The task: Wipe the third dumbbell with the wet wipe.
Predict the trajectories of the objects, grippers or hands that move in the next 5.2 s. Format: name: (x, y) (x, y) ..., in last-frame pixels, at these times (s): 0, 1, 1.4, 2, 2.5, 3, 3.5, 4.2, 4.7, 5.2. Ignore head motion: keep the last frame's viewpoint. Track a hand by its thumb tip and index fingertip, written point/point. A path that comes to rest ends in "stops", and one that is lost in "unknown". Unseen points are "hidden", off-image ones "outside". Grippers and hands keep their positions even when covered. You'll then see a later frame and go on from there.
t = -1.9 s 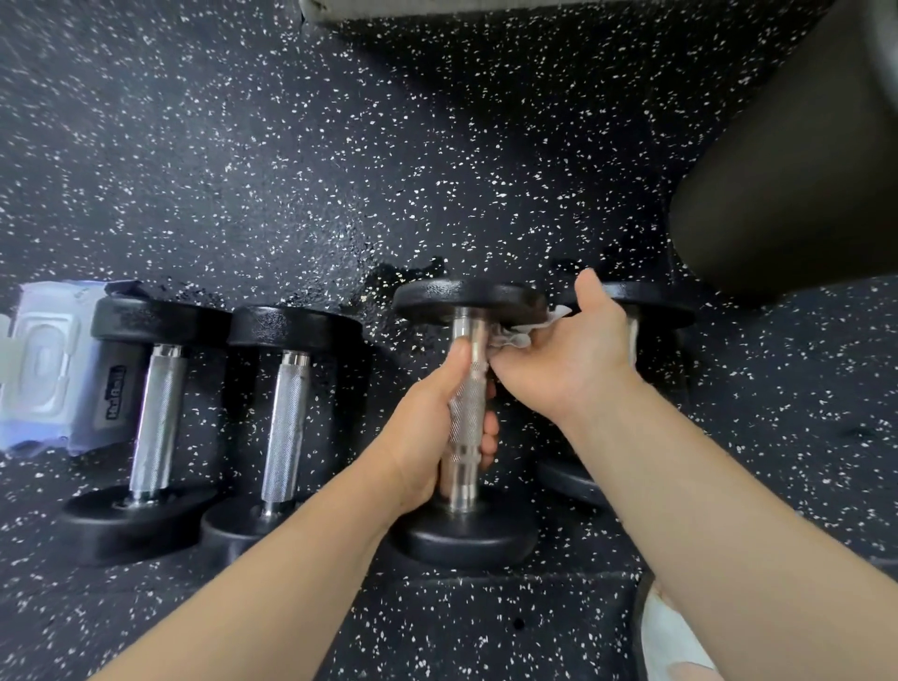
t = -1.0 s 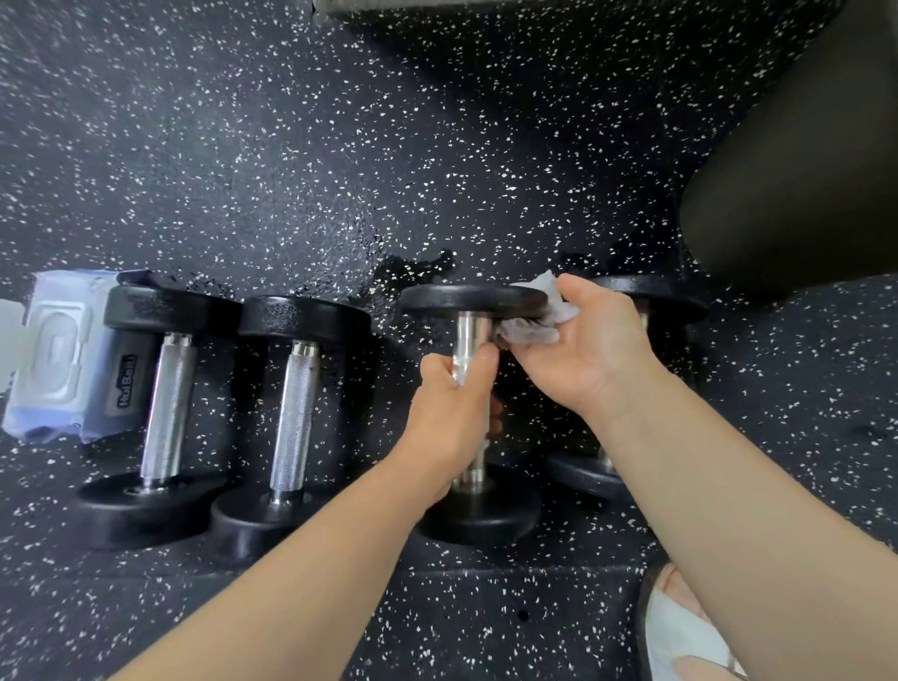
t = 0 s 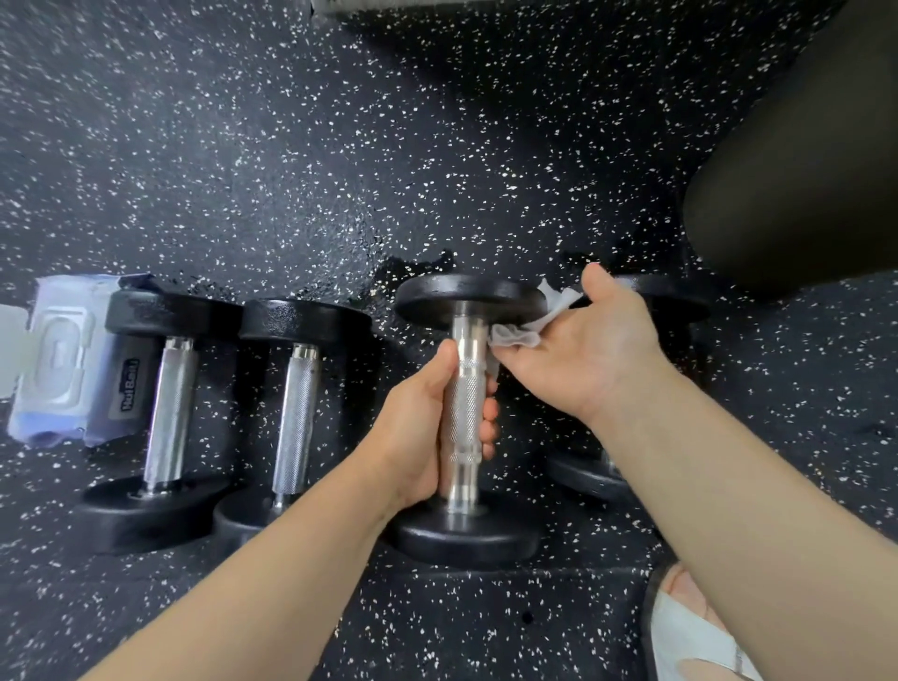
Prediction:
black dumbbell with chrome handle: (464, 411) (451, 423) (441, 419) (479, 413) (463, 411) (447, 430) (449, 455) (432, 414) (434, 428) (434, 430)
white wet wipe: (536, 317) (559, 328) (530, 380) (548, 330) (553, 324) (467, 280) (468, 357) (522, 324) (476, 298) (437, 286)
left hand: (460, 338)/(499, 390) (468, 403)/(454, 402) (471, 410)/(449, 396) (505, 420)/(500, 403) (494, 418)/(489, 399) (471, 439)/(464, 422) (471, 467)/(478, 444) (453, 413)/(443, 405) (456, 432)/(453, 425) (457, 433)/(454, 424)
right hand: (578, 265)/(500, 281) (568, 324)/(562, 315) (534, 365)/(525, 360) (595, 271)/(531, 284) (567, 298)/(560, 309) (469, 333)/(438, 297) (464, 326)/(449, 343) (527, 333)/(512, 307) (492, 328)/(466, 350) (466, 319)/(441, 330)

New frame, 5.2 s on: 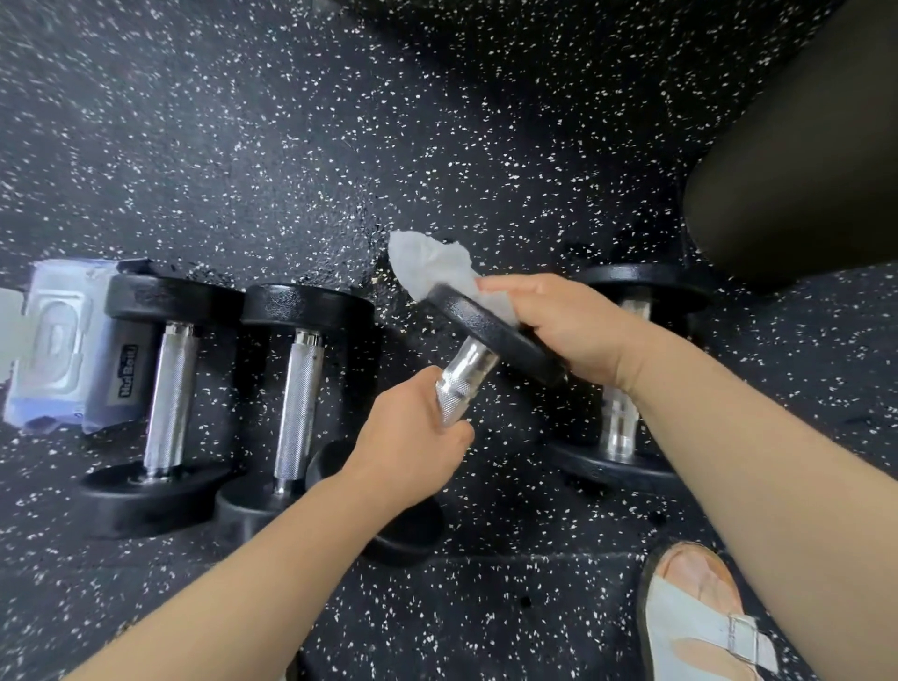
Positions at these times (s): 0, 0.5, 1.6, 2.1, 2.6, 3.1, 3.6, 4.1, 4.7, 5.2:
black dumbbell with chrome handle: (436, 417) (434, 416) (448, 384) (460, 383) (478, 385) (466, 381) (418, 378) (439, 428) (455, 411) (453, 413)
white wet wipe: (442, 272) (440, 260) (577, 366) (583, 371) (599, 360) (615, 357) (622, 347) (604, 348) (551, 348) (486, 357)
left hand: (459, 420)/(457, 410) (457, 419)/(452, 410) (482, 369)/(463, 364) (482, 348)/(457, 353) (483, 343)/(448, 365) (501, 377)/(477, 357) (427, 392)/(460, 363) (441, 446)/(455, 449) (423, 403)/(435, 365) (480, 423)/(463, 396)
right hand: (471, 305)/(445, 317) (456, 295)/(421, 307) (578, 335)/(546, 330) (584, 346)/(552, 334) (605, 331)/(575, 318) (622, 331)/(589, 316) (627, 324)/(592, 305) (604, 321)/(578, 312) (559, 324)/(552, 311) (495, 363)/(484, 347)

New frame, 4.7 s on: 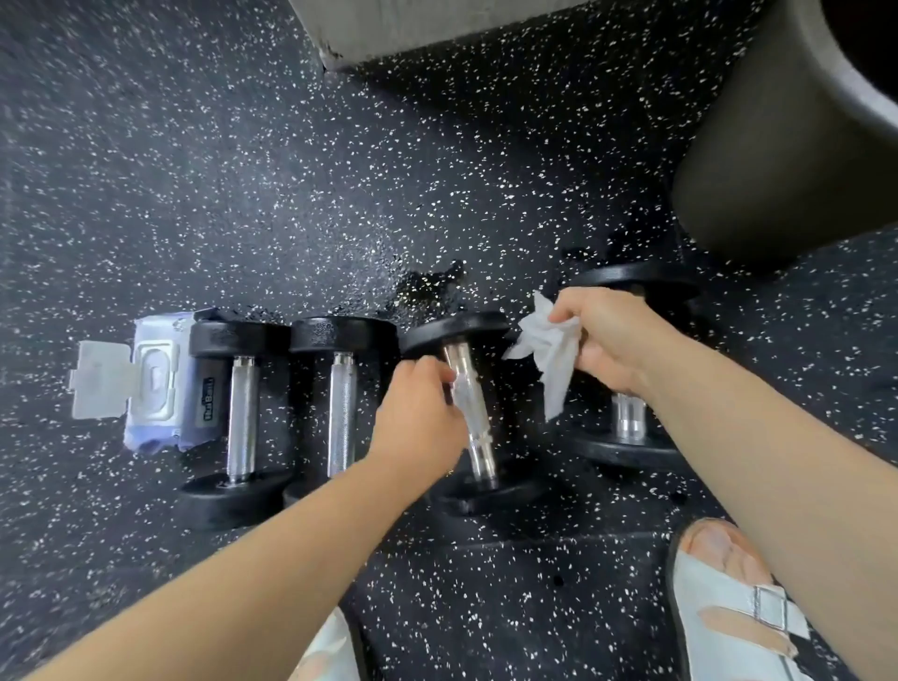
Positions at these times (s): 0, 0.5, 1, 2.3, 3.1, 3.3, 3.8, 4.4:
white wet wipe: (547, 347) (495, 360) (492, 331) (542, 326) (532, 351) (520, 354) (506, 342) (541, 343)
left hand: (442, 404)/(451, 371) (497, 419)/(481, 397) (502, 403)/(488, 378) (513, 416)/(493, 412) (482, 400)/(454, 401) (521, 404)/(502, 403) (510, 424)/(494, 411) (516, 429)/(488, 417)
right hand: (551, 325)/(544, 314) (501, 364)/(493, 351) (489, 328)/(483, 303) (544, 341)/(533, 327) (538, 358)/(529, 340) (523, 364)/(509, 347) (496, 345)/(488, 324) (535, 371)/(521, 347)

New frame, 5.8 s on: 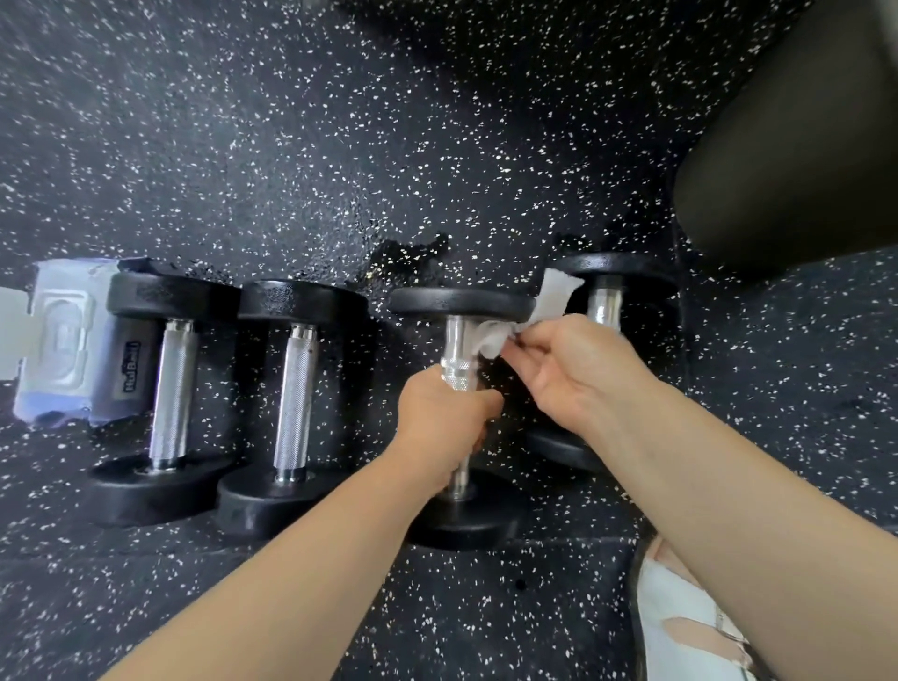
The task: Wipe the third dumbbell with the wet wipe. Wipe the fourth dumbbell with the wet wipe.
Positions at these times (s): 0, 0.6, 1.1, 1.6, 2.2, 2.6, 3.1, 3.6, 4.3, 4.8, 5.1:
black dumbbell with chrome handle: (457, 406) (436, 414) (433, 426) (431, 434) (416, 410) (440, 419) (434, 419) (432, 422) (417, 411) stops
white wet wipe: (523, 319) (505, 325) (452, 313) (466, 325) (527, 368) (474, 303) (453, 299) (458, 320) (518, 335) (657, 303) (718, 345)
left hand: (494, 408)/(476, 396) (471, 419)/(458, 404) (462, 428)/(444, 419) (456, 429)/(449, 421) (439, 404)/(426, 403) (463, 422)/(446, 418) (460, 419)/(444, 416) (464, 421)/(448, 416) (445, 410)/(431, 405) (454, 392)/(395, 370) (567, 377)/(551, 365)
right hand: (509, 337)/(505, 311) (530, 328)/(510, 339) (466, 333)/(444, 307) (464, 308)/(439, 317) (520, 349)/(491, 355) (489, 319)/(460, 302) (468, 318)/(436, 308) (464, 316)/(426, 306) (522, 325)/(494, 314) (668, 299)/(646, 276) (707, 333)/(700, 323)

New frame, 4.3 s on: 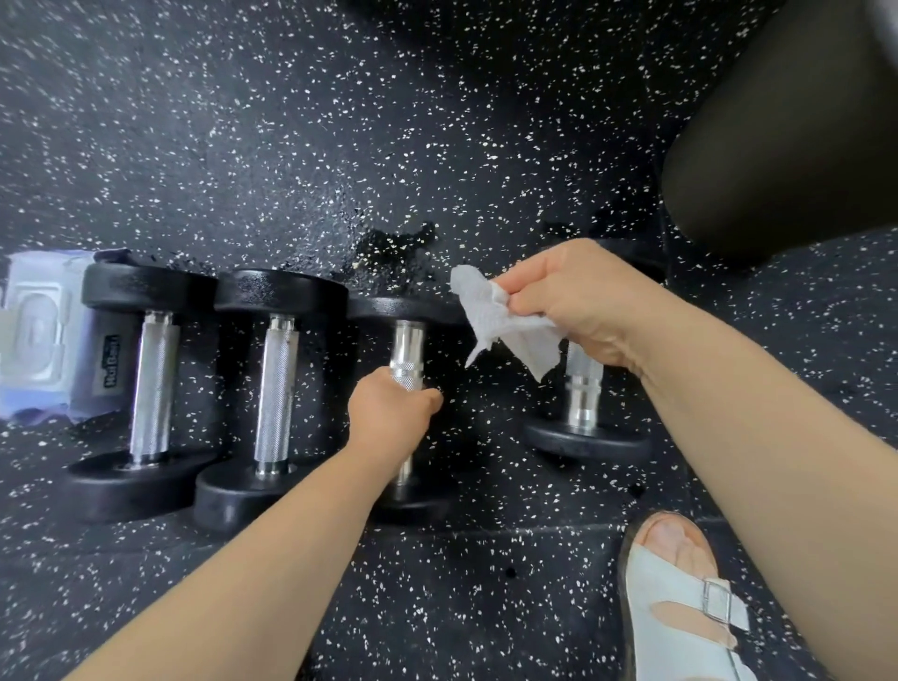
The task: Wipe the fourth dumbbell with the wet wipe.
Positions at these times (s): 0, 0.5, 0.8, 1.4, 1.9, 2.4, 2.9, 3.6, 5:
black dumbbell with chrome handle: (586, 354) (586, 354) (586, 354) (561, 375) (544, 403) (535, 401) (549, 401) (559, 401) (534, 401)
white wet wipe: (504, 323) (642, 289) (704, 331) (634, 352) (544, 375) (561, 415) (525, 398) (541, 381) (551, 416)
left hand: (433, 401)/(419, 395) (441, 383)/(381, 361) (554, 365)/(537, 353) (590, 390)/(565, 379) (566, 469)/(547, 435) (548, 468)/(552, 431) (527, 471)/(535, 444) (538, 477)/(540, 453) (487, 445)/(511, 452)
right hand: (508, 313)/(479, 302) (653, 285)/(631, 262) (693, 319)/(686, 309) (629, 332)/(644, 331) (558, 368)/(545, 368) (572, 449)/(543, 427) (568, 440)/(530, 429) (598, 416)/(536, 386) (551, 399)/(529, 403)

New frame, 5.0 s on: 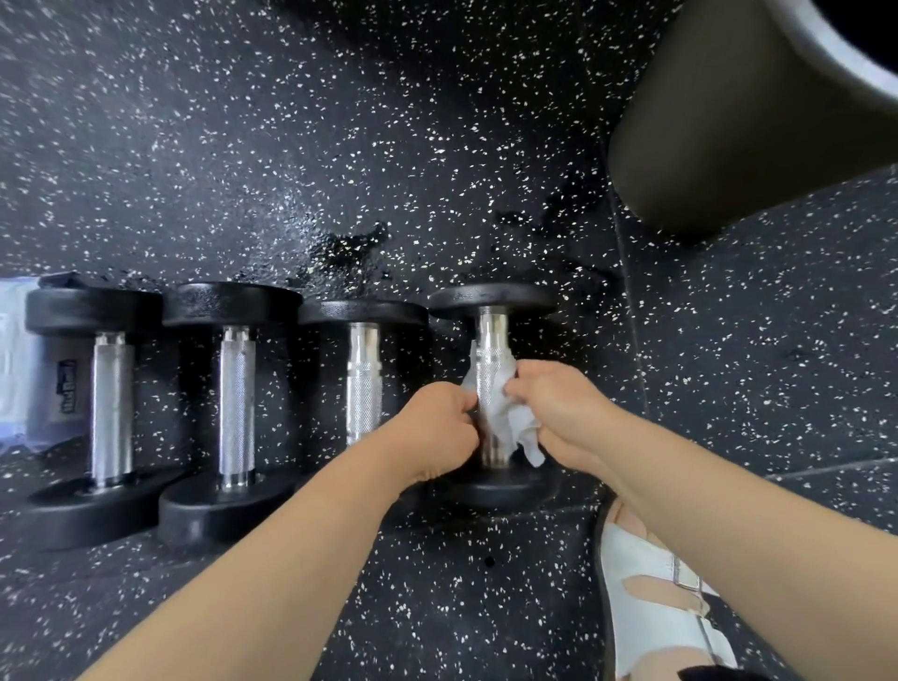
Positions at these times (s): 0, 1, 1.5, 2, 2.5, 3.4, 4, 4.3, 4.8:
black dumbbell with chrome handle: (494, 390) (505, 363) (485, 363) (480, 362) (485, 361) (523, 388) (505, 388) (521, 380) (518, 377)
white wet wipe: (511, 404) (512, 354) (485, 342) (482, 329) (532, 379) (540, 376) (558, 342) (575, 307) (566, 307)
left hand: (452, 438)/(475, 444) (487, 390)/(512, 381) (448, 386)/(481, 366) (434, 399)/(486, 375) (486, 365)/(481, 373) (529, 380)/(524, 371) (539, 351)/(523, 367) (546, 356)/(534, 346) (549, 365)/(536, 353)
right hand: (510, 388)/(488, 393) (521, 340)/(500, 338) (496, 331)/(477, 330) (493, 322)/(472, 319) (539, 382)/(517, 381) (544, 376)/(516, 373) (559, 333)/(542, 327) (586, 281)/(559, 257) (616, 240)/(542, 251)

